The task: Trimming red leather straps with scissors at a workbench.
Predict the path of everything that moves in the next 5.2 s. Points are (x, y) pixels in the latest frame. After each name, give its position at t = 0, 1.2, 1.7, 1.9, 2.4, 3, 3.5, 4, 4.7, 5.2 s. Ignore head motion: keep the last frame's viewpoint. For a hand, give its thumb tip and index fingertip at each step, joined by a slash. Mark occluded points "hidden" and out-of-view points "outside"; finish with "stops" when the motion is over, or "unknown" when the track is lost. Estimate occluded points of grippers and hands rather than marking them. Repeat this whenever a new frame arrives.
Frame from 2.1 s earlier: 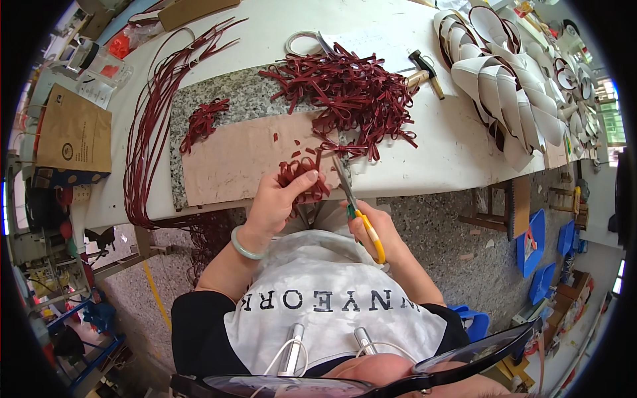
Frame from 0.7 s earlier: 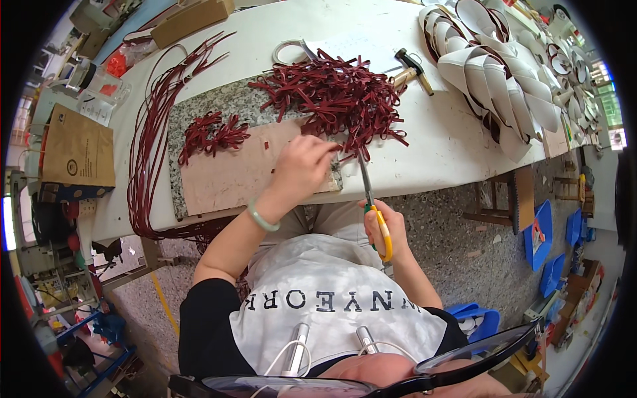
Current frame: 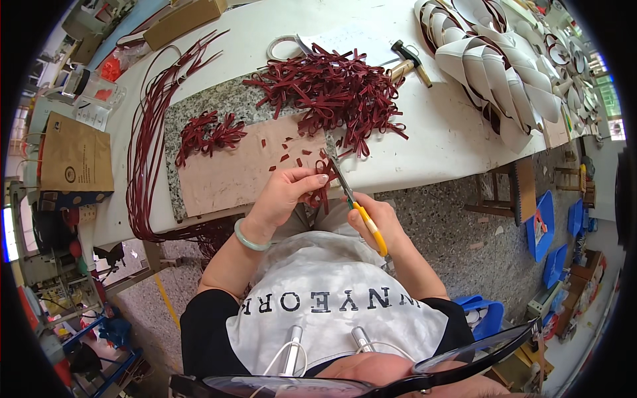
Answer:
yellow and green handled scissors: (354, 203) (353, 203) (353, 200) (358, 199) (352, 190) (357, 187) (352, 190) (366, 196) (350, 191) (354, 191)
small bunch of red leather bows: (320, 182) (307, 157) (309, 159) (307, 170) (302, 149) (296, 125) (314, 170) (296, 153) (301, 159) hidden
left hand: (321, 177)/(329, 180) (294, 159)/(300, 147) (299, 162)/(304, 151) (301, 163)/(310, 157) (292, 70)/(290, 59) (316, 125)/(306, 125) (328, 179)/(325, 174) (291, 142)/(302, 138) (298, 149)/(307, 146) (264, 102)/(259, 83)
right hand: (346, 211)/(348, 198) (351, 213)/(343, 201) (343, 212)/(346, 201) (351, 208)/(349, 207) (346, 202)/(346, 201) (354, 197)/(347, 187) (345, 200)/(342, 193) (365, 203)/(352, 194) (341, 202)/(343, 198) (350, 198)/(346, 200)

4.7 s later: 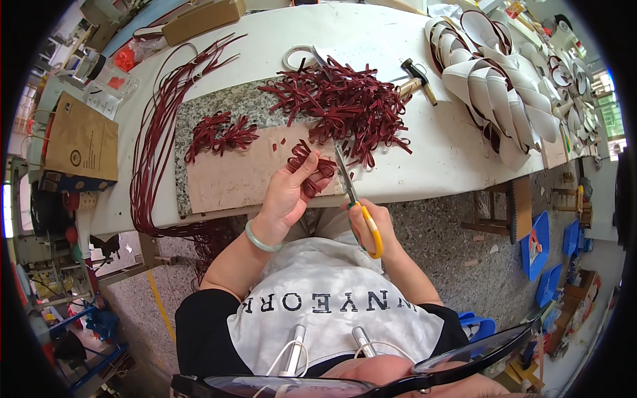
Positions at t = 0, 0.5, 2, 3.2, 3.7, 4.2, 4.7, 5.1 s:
red leather strap bows: hidden hidden (309, 132) (330, 185) (326, 179) (317, 162) (319, 167) (329, 180)
left hand: (310, 156)/(318, 154) (280, 108)/(276, 89) (309, 121)/(307, 132) (330, 186)/(334, 174) (327, 180)/(331, 172) (311, 162)/(314, 157) (312, 162)/(314, 156) (327, 184)/(334, 173)
right hand: (346, 210)/(348, 207) (355, 207)/(350, 209) (362, 210)/(357, 203) (349, 212)/(350, 204) (357, 211)/(356, 210) (346, 217)/(351, 204) (356, 212)/(350, 215) (368, 209)/(352, 206)

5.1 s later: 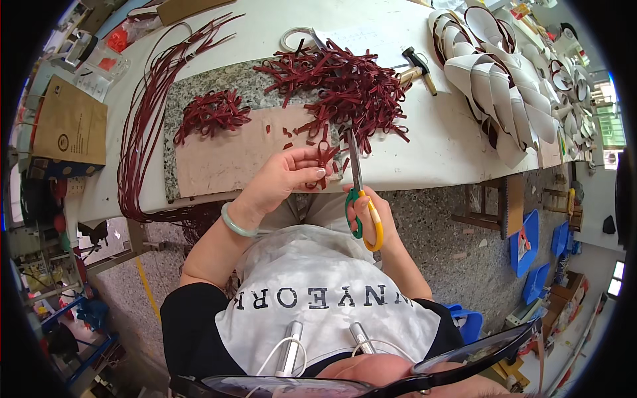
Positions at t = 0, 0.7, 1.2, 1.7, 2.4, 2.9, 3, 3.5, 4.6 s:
yellow and green handled scissors: (360, 192) (371, 191) (389, 184) (365, 178) (354, 180) (342, 188) (341, 190) (353, 191) (363, 192)
red leather strap bows: (322, 164) (334, 170) (270, 168) (228, 168) (229, 169) (230, 168) (231, 163) (251, 149) hidden
left hand: (320, 168)/(328, 158) (328, 178)/(338, 168) (267, 178)/(271, 166) (216, 174)/(218, 163) (219, 177)/(222, 165) (221, 175)/(219, 163) (228, 174)/(226, 164) (239, 161)/(249, 147) (270, 79)/(278, 74)
right hand: (363, 196)/(345, 192) (369, 195)/(356, 183) (383, 188)/(379, 174) (358, 186)/(353, 172) (348, 187)/(344, 173) (334, 197)/(332, 184) (331, 200)/(331, 184) (345, 202)/(342, 185) (351, 201)/(352, 184)

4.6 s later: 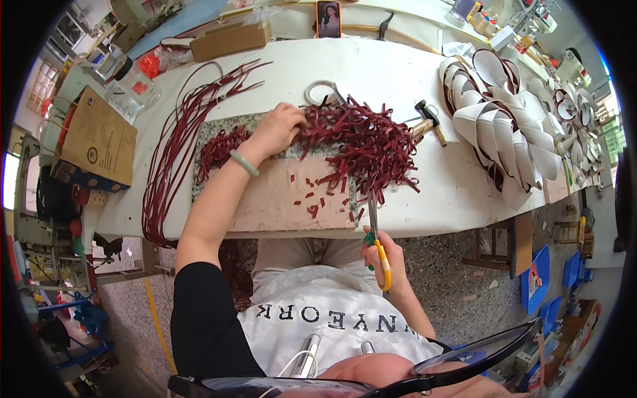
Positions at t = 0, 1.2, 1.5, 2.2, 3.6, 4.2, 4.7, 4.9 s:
yellow and green handled scissors: (376, 239) (365, 241) (359, 246) (361, 247) (364, 241) (351, 244) stops
bunch of red leather bows: hidden (318, 193) (334, 223) (332, 223) (290, 178) (306, 200) (319, 224) (320, 223)
left hand: (297, 129)/(304, 124) (319, 192)/(328, 187) (336, 223)/(343, 223) (336, 225)/(342, 225) (287, 185)/(298, 174) (308, 197)/(313, 197) (321, 220)/(330, 219) (322, 221)/(330, 220)
right hand: (365, 247)/(367, 231) (361, 252)/(357, 235) (350, 255)/(355, 239) (350, 256)/(354, 249) (359, 247)/(355, 245) (344, 251)/(345, 242) stops

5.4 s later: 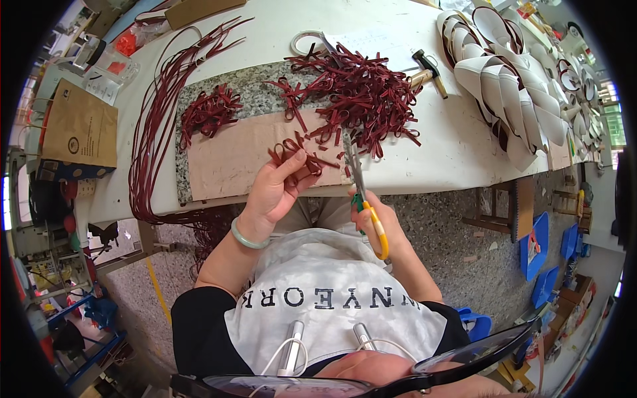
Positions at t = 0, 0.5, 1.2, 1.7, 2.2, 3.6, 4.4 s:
yellow and green handled scissors: (363, 200) (351, 201) (356, 198) (349, 194) (353, 191) stops
bunch of red leather bows: (300, 158) (301, 161) (284, 110) (269, 131) (315, 156) (306, 154) (268, 117)
left hand: (299, 156)/(306, 155) (301, 155)/(310, 155) (269, 108)/(291, 99) (265, 142)/(267, 133) (329, 158)/(326, 163) (308, 142)/(316, 142) (276, 124)/(273, 113)
right hand: (360, 210)/(353, 195) (341, 210)/(346, 198) (347, 208)/(348, 204) (341, 203)/(343, 199) (347, 196)/(345, 189) (348, 207)/(349, 192) (350, 200)/(349, 200)

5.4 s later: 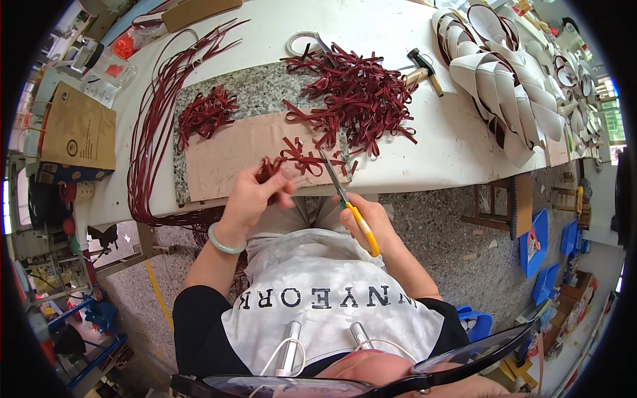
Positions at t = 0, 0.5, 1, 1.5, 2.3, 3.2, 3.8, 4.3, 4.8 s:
yellow and green handled scissors: (347, 203) (351, 202) (349, 202) (361, 193) (357, 190) (362, 190) (354, 193) (360, 195) (366, 193)
bunch of red leather bows: (279, 168) (293, 166) (306, 182) (256, 146) (221, 122) hidden hidden hidden hidden
red leather strap bow: hidden hidden hidden hidden (321, 151) (323, 161) (317, 147) (327, 151) (321, 131)
left hand: (286, 173)/(291, 177) (294, 158)/(301, 154) (316, 181)/(322, 175) (271, 150)/(270, 142) (315, 152)/(323, 149) (318, 160)/(328, 155) (307, 148)/(314, 143) (317, 151)/(324, 146) (334, 138)/(317, 129)
right hand: (337, 211)/(339, 202) (342, 211)/(342, 205) (338, 210)/(340, 195) (354, 198)/(352, 201) (352, 200)/(348, 187) (356, 199)/(351, 198) (344, 204)/(348, 189) (349, 206)/(355, 195) (359, 198)/(356, 198)

